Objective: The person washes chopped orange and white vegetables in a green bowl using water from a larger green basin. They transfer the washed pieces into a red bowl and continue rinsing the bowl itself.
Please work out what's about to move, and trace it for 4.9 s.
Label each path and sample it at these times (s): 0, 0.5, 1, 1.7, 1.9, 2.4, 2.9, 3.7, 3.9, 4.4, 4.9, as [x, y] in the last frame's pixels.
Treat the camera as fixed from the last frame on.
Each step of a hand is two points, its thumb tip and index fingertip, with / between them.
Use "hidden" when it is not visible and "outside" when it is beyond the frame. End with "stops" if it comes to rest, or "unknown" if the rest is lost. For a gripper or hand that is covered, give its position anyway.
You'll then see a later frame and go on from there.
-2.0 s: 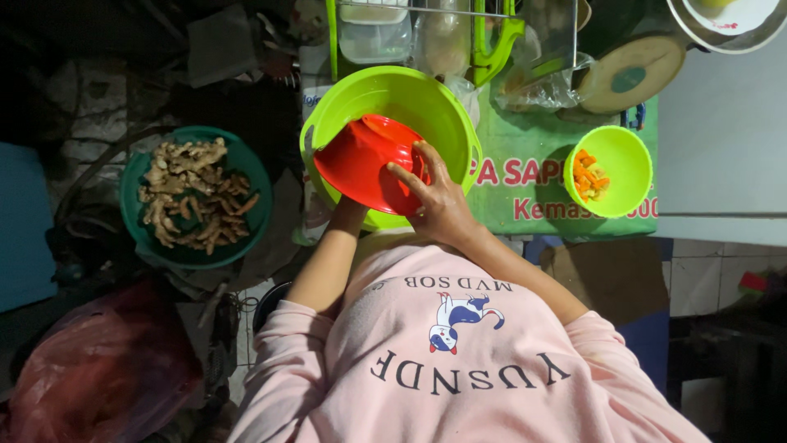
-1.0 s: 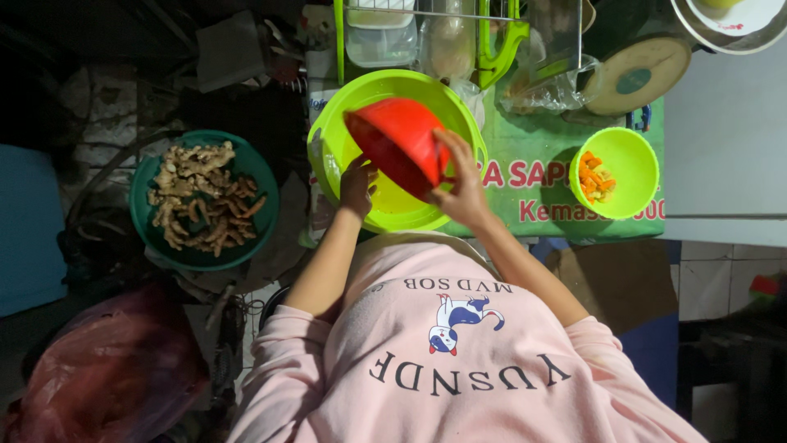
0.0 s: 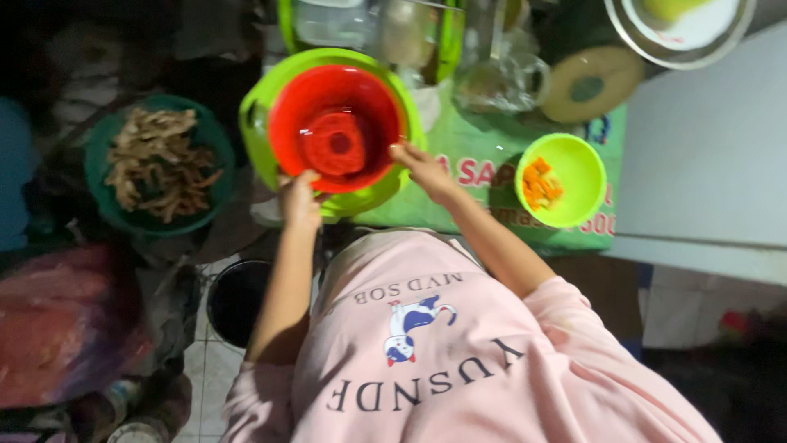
red plastic bowl: [337, 128] [319, 158] [309, 144] [309, 146] [309, 143] [333, 127] [326, 131] [221, 276] [206, 343] [198, 401] [176, 412]
small lime green bowl: [561, 180] [561, 180] [531, 167] [447, 160] [444, 161] [473, 178] [473, 178] [473, 178] [473, 178] hidden hidden
chopped orange and white vegetables: [540, 185] [540, 185] [513, 176] [436, 176] [431, 175] [457, 183] [457, 183] [457, 183] hidden hidden hidden
left hand: [317, 176]/[297, 158] [304, 199]/[281, 179] [296, 195]/[273, 175] [297, 193]/[281, 178] [300, 196]/[274, 179] [319, 190]/[296, 171] [338, 212]/[326, 188] [199, 361]/[185, 352] [196, 422]/[183, 415] outside outside/[207, 432]
right hand: [397, 152]/[394, 146] [453, 175]/[444, 177] [502, 194]/[504, 185] [444, 195]/[435, 200] [417, 191]/[414, 201] [368, 154]/[365, 140] [375, 143]/[360, 104] [268, 272]/[261, 250] [243, 326]/[232, 299] [232, 375]/[199, 363] [209, 381]/[172, 384]

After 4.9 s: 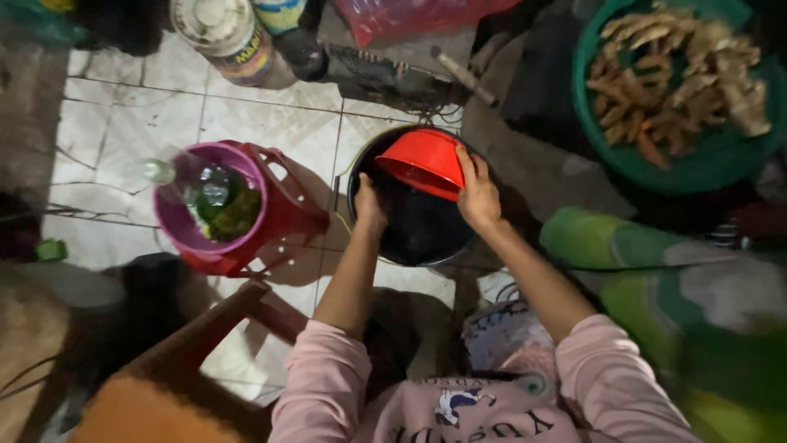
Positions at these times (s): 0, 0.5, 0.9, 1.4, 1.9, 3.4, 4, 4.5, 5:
red plastic bowl: [424, 162] [426, 151] [422, 159] [412, 182] [415, 186] [420, 184] [418, 188] [411, 191] [394, 236]
left hand: [363, 173]/[379, 177] [368, 162]/[381, 169] [372, 169]/[378, 181] [368, 172]/[372, 182] [371, 161]/[373, 167] [379, 153]/[367, 161] [376, 158]/[365, 166] [357, 169]/[355, 179] [344, 222]/[335, 226]
right hand: [468, 186]/[462, 146] [468, 181]/[458, 139] [459, 173]/[458, 140] [449, 184]/[454, 169] [445, 194]/[446, 184] [454, 196]/[449, 190] [452, 200]/[449, 192] [451, 195]/[448, 180] [442, 234]/[439, 217]

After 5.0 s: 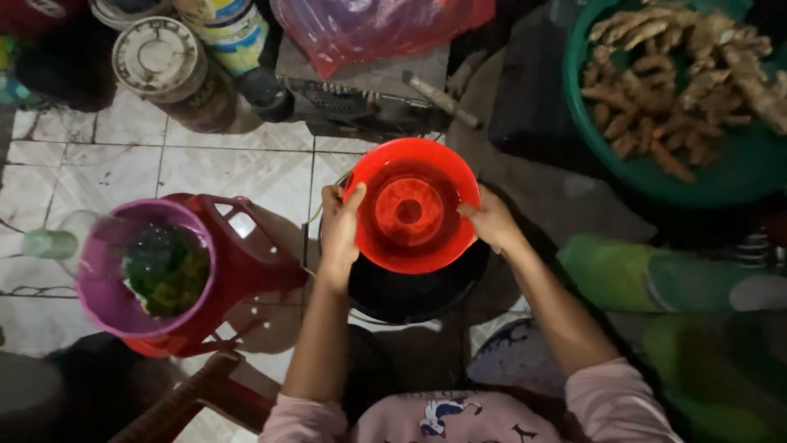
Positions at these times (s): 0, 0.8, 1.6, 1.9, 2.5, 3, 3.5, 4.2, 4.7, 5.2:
red plastic bowl: [411, 206] [517, 253] [753, 308] outside outside outside outside outside outside outside
left hand: [360, 186]/[348, 192] [457, 232]/[463, 218] [671, 273]/[681, 244] outside outside outside outside outside outside outside
right hand: [461, 206]/[458, 189] [570, 256]/[584, 238] outside outside outside outside outside outside outside outside

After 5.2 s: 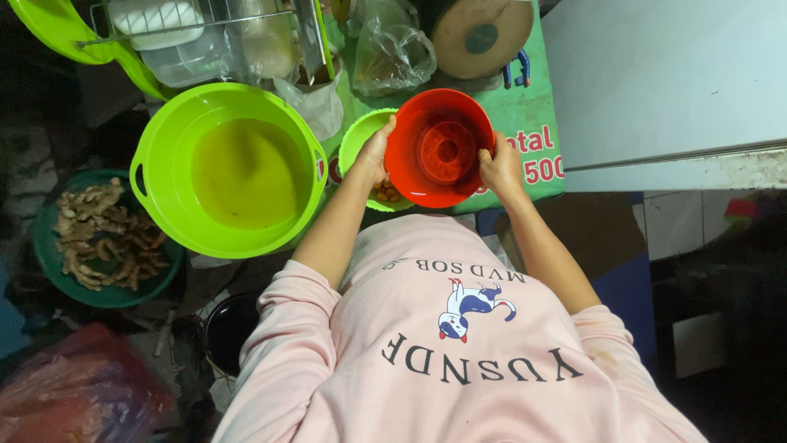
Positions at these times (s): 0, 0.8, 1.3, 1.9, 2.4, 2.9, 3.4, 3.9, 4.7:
red plastic bowl: [439, 148] [439, 145] [439, 143] [427, 139] [413, 134] [420, 141] [423, 142] [424, 136] [486, 135]
left hand: [392, 116]/[412, 126] [394, 118]/[410, 132] [392, 118]/[403, 133] [377, 130]/[394, 132] [356, 135]/[377, 130] [356, 142]/[380, 130] [355, 142]/[380, 133] [351, 139]/[373, 138] [382, 208]/[368, 182]
right hand: [483, 150]/[486, 140] [484, 147]/[486, 130] [478, 147]/[480, 123] [462, 150]/[460, 122] [450, 167]/[429, 140] [441, 174]/[418, 153] [444, 175]/[422, 153] [449, 174]/[433, 145] [497, 166]/[501, 162]

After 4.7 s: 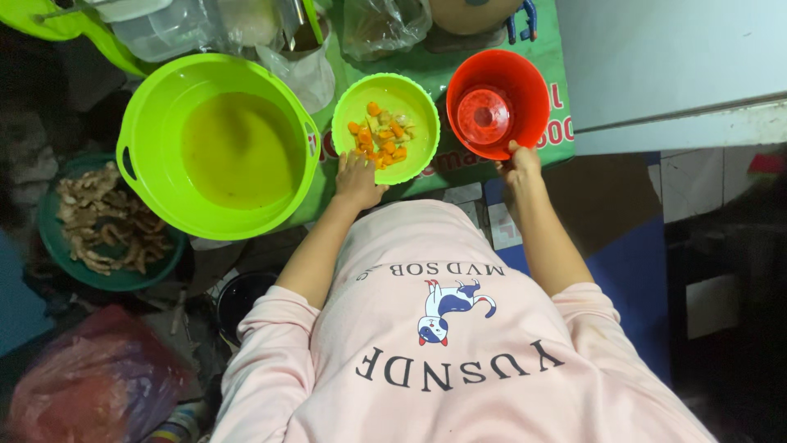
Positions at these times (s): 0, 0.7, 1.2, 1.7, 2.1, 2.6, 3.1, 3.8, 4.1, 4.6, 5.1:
red plastic bowl: [497, 105] [502, 89] stops
chopped orange and white vegetables: [381, 135] [381, 135] [378, 121] [402, 101] [393, 89] [384, 93] [374, 86] [380, 86] [382, 84] [385, 95] [387, 86]
left hand: [385, 187]/[370, 159] [368, 173]/[364, 172] [389, 185]/[380, 167] [401, 152]/[406, 117] [398, 149]/[387, 108] [382, 151]/[383, 118] [379, 163]/[372, 106] [385, 158]/[373, 105] [383, 160]/[382, 111] [393, 136]/[375, 112] [385, 154]/[385, 107]
right hand: [511, 137]/[517, 133] [472, 148]/[482, 147] [402, 158]/[392, 120] [414, 155]/[422, 122] [405, 159]/[402, 104] [388, 150]/[405, 114] [386, 151]/[381, 115] [396, 161]/[388, 111] [390, 160]/[386, 111] [396, 131]/[392, 112] [391, 148]/[390, 104]

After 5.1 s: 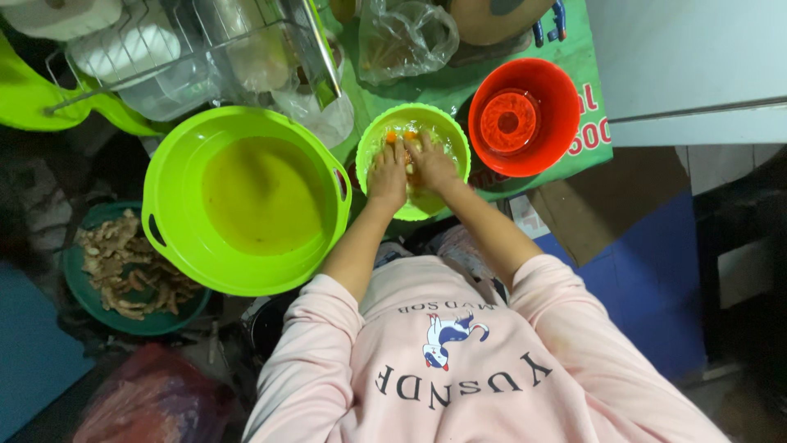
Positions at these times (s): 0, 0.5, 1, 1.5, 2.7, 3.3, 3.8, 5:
chopped orange and white vegetables: [405, 149] [406, 153] [407, 154] [409, 156] [410, 155] [411, 168] [410, 158] [411, 153]
left hand: [404, 186]/[398, 141] [410, 169]/[392, 143] [403, 189]/[393, 143] [412, 165]/[391, 150] [404, 168]/[386, 141] [401, 174]/[397, 144] [410, 169]/[395, 146] [402, 163]/[383, 130]
right hand: [409, 179]/[402, 136] [414, 167]/[417, 141] [417, 198]/[402, 145] [416, 168]/[418, 154] [421, 169]/[417, 136] [413, 180]/[409, 143] [421, 166]/[421, 143] [418, 156]/[421, 125]

